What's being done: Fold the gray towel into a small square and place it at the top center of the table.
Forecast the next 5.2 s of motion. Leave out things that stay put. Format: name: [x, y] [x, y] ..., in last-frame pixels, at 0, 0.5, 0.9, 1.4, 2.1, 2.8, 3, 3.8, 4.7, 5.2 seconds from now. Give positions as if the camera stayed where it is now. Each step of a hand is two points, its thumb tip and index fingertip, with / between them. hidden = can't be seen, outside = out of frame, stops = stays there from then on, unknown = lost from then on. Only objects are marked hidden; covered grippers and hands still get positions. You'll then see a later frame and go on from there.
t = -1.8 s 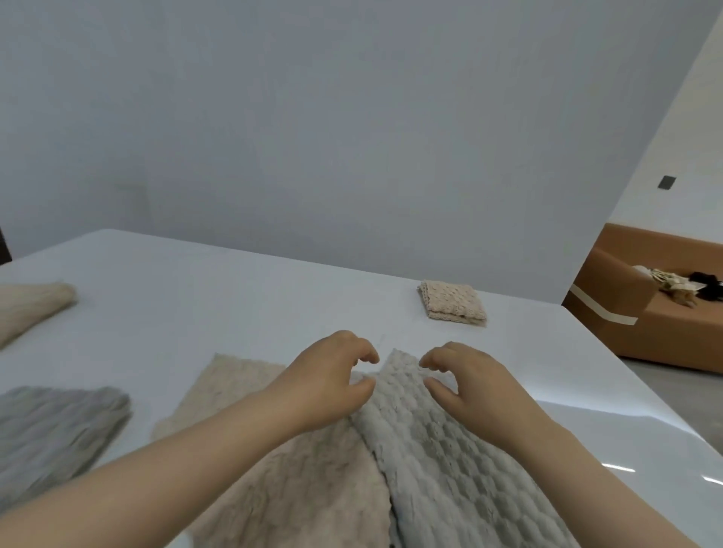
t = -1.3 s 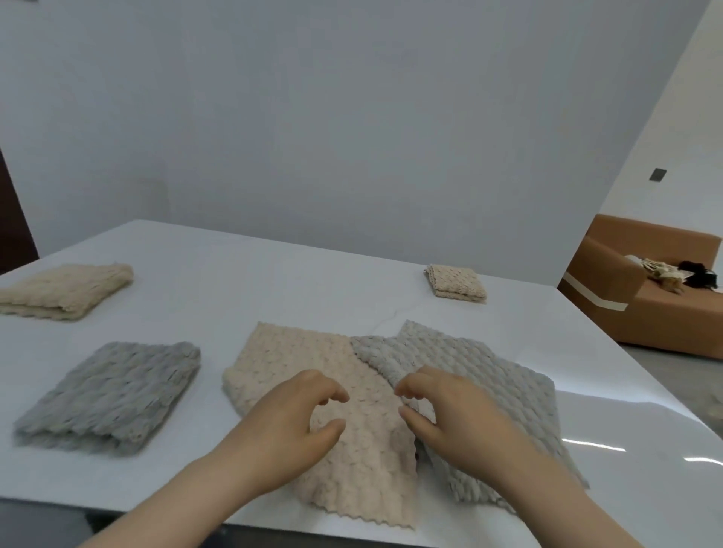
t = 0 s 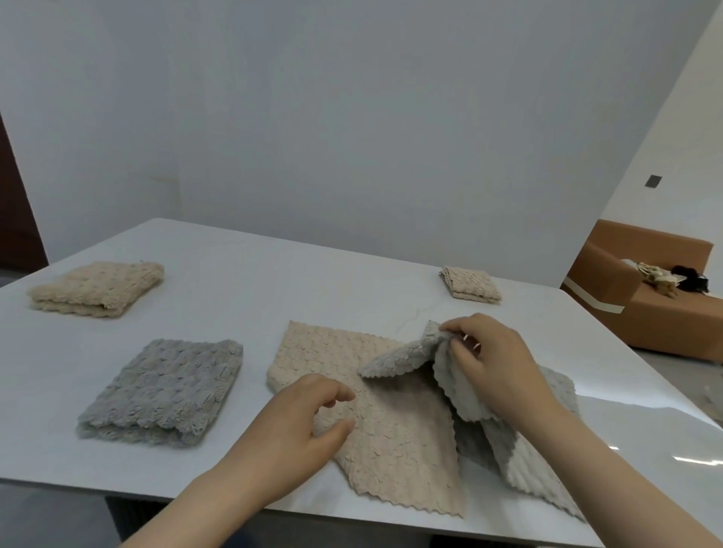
gray textured towel: [461, 384] [383, 392] [346, 385] [295, 421] [300, 433] [310, 410] [324, 403] [351, 353] [331, 355] [294, 364]
left hand: [354, 414]/[362, 393] [323, 391]/[320, 349] [267, 361]/[275, 372] [286, 342]/[265, 386] [291, 359]/[288, 389] [256, 325]/[220, 367] [261, 322]/[246, 352] [227, 253]/[223, 271] [225, 238]/[222, 252] [246, 287]/[255, 281]
right hand: [454, 334]/[438, 326] [377, 310]/[356, 302] [377, 293]/[359, 280] [347, 334]/[337, 321] [312, 363]/[306, 350] [370, 344]/[360, 350] [397, 322]/[383, 332] [452, 245]/[441, 243] [448, 249]/[442, 242] [374, 308]/[355, 308]

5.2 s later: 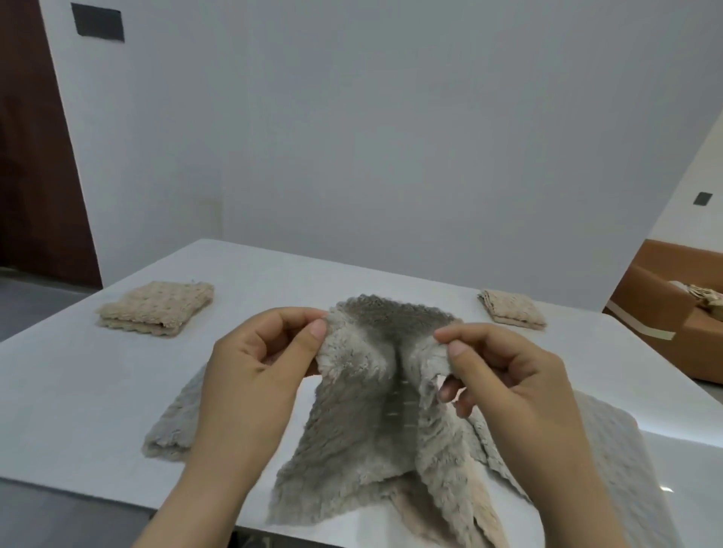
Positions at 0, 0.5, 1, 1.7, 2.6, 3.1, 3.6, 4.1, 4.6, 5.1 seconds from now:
gray textured towel: [384, 407] [377, 422] [370, 429] [363, 436] [341, 430] [334, 426] [334, 418] [338, 423] [343, 451] [368, 454]
left hand: [323, 322]/[333, 316] [344, 343]/[342, 326] [361, 359]/[362, 341] [388, 359]/[372, 334] [325, 328]/[313, 323] [294, 302]/[300, 294] [277, 291]/[284, 284] [291, 294]/[297, 288] [349, 329]/[350, 324] [369, 393]/[362, 369]
right hand: [450, 346]/[435, 347] [445, 358]/[430, 340] [412, 360]/[413, 358] [378, 359]/[382, 363] [383, 355]/[402, 375] [375, 379]/[411, 389] [412, 338]/[412, 350] [419, 357]/[422, 322] [371, 343]/[364, 349] [403, 331]/[409, 352]

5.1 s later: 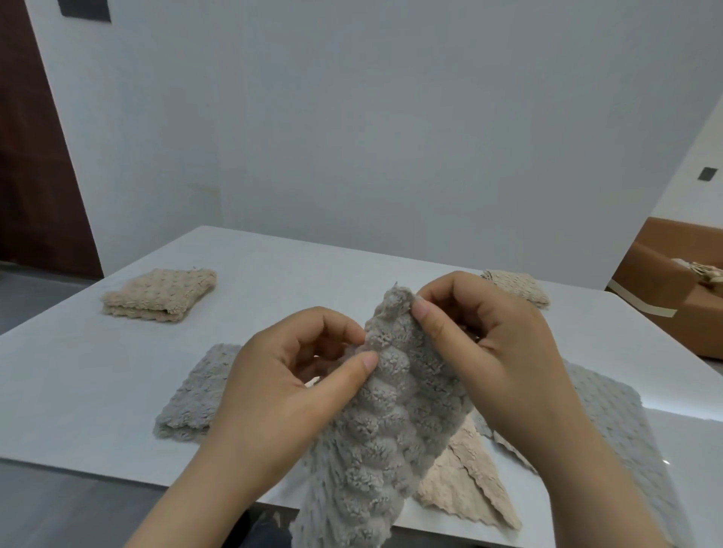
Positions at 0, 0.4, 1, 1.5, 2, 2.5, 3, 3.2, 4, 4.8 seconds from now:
gray textured towel: [378, 424] [396, 421] [414, 415] [422, 404] [402, 425] [405, 446] [403, 450] [401, 449] [393, 455] [384, 464]
left hand: [378, 364]/[370, 343] [385, 394]/[368, 404] [383, 441]/[321, 441] [356, 449]/[337, 459] [322, 425]/[267, 439] [308, 452]/[284, 468] [295, 471]/[279, 475] [289, 452]/[275, 468] [280, 436]/[275, 451] [316, 397]/[313, 407]
right hand: [411, 304]/[417, 324] [435, 297]/[437, 316] [476, 283]/[474, 303] [507, 275]/[503, 290] [510, 311]/[505, 322] [495, 341]/[489, 349] [498, 349]/[492, 356] [502, 354]/[496, 360] [502, 364]/[496, 371] [466, 384]/[466, 396]

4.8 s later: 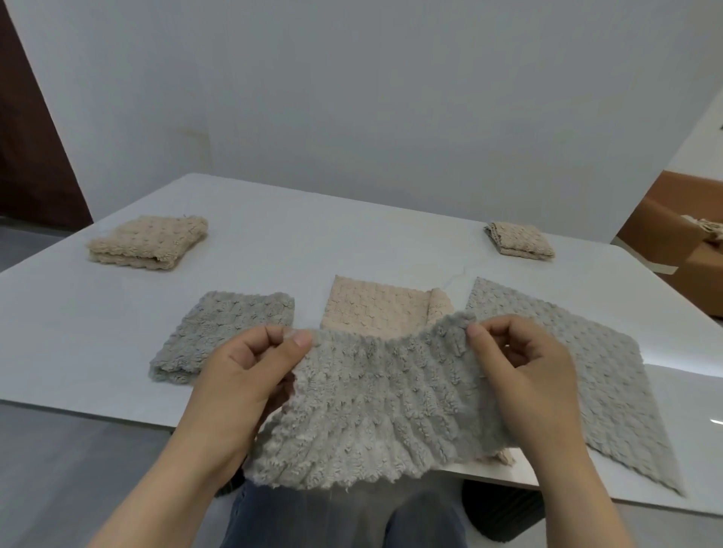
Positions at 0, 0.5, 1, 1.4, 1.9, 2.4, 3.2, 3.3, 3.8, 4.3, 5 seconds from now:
gray textured towel: [382, 404] [379, 410] [373, 421] [367, 427] [366, 431] [350, 433] [308, 414] [315, 411] [316, 393] [326, 398] [311, 352]
left hand: [310, 339]/[309, 349] [367, 346]/[363, 337] [371, 353]/[374, 345] [367, 361]/[364, 349] [370, 358]/[369, 349] [347, 357]/[347, 356] [263, 324]/[265, 332] [273, 327]/[269, 341] [273, 323]/[276, 330] [302, 375]/[306, 339] [284, 331]/[295, 316]
right hand: [469, 327]/[468, 340] [395, 354]/[403, 362] [393, 356]/[382, 326] [386, 356]/[393, 349] [377, 352]/[391, 353] [361, 361]/[369, 351] [370, 369]/[403, 377] [368, 362]/[392, 366] [346, 375]/[358, 360] [348, 376]/[375, 343] [346, 334]/[350, 300]

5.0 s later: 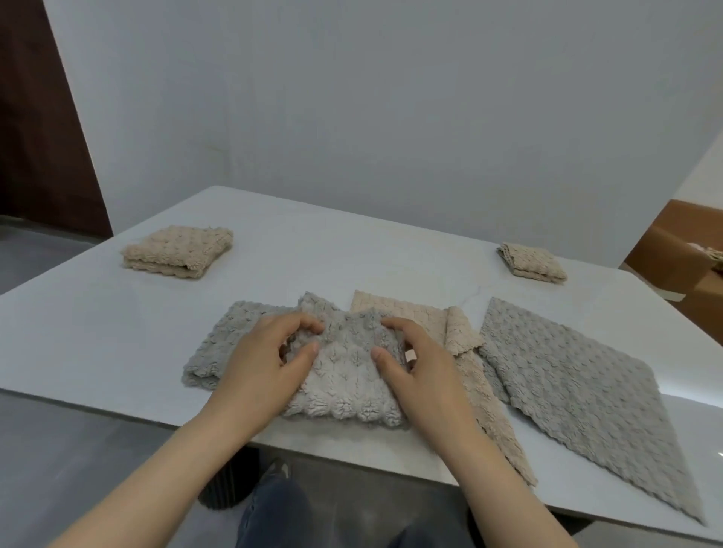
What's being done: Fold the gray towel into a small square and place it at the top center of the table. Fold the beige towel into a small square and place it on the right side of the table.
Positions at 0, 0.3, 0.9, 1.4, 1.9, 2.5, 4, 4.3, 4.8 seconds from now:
gray textured towel: [345, 364] [352, 300] [356, 227] stops
beige textured towel: [435, 337] [435, 337] [435, 337] [435, 337] [435, 337] [435, 337] [435, 337] [435, 337] [480, 361]
left hand: [318, 342]/[328, 328] [330, 276]/[337, 269] [343, 213]/[346, 209] [340, 213]/[340, 210] [331, 208]/[330, 203] [338, 228]/[343, 222] [401, 445]/[404, 416] [428, 445]/[427, 411] [442, 421]/[425, 419]
right hand: [376, 347]/[379, 315] [378, 282]/[384, 261] [375, 216]/[379, 206] [369, 217]/[375, 211] [376, 213]/[383, 205] [391, 243]/[390, 232] [450, 454]/[443, 428] [454, 433]/[447, 425] [452, 419]/[454, 429]

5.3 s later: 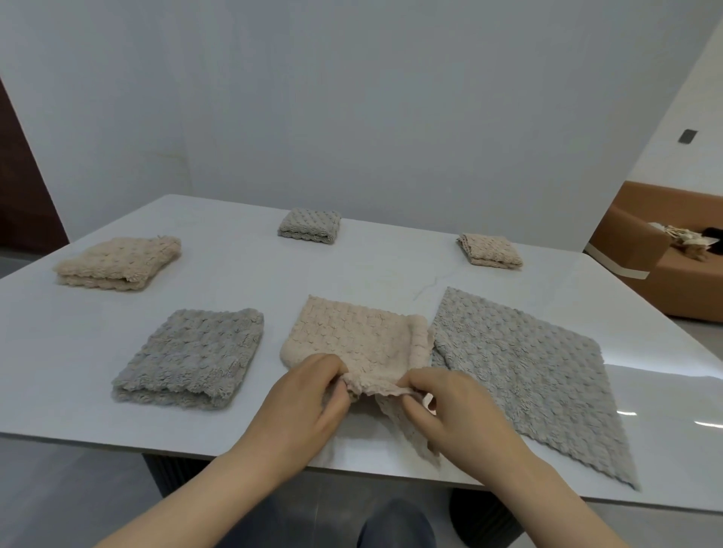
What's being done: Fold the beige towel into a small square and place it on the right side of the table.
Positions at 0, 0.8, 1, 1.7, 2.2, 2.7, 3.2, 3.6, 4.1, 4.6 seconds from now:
beige textured towel: [364, 356] [374, 364] [367, 345] [368, 295] [369, 287] [354, 338] [345, 363] [340, 375] [343, 381] [349, 390]
left hand: [345, 380]/[343, 393] [307, 346]/[307, 359] [281, 316]/[292, 330] [244, 223]/[248, 241] [221, 134]/[224, 157] [268, 207]/[268, 230] [303, 247]/[308, 248] [308, 262]/[316, 259] [321, 281]/[327, 272] [317, 284]/[328, 283]
right hand: [404, 392]/[401, 404] [414, 328]/[413, 343] [426, 310]/[429, 328] [458, 226]/[454, 230] [487, 156]/[488, 153] [434, 224]/[431, 224] [374, 257]/[364, 260] [366, 284]/[337, 264] [337, 287]/[330, 283] [323, 289]/[322, 289]

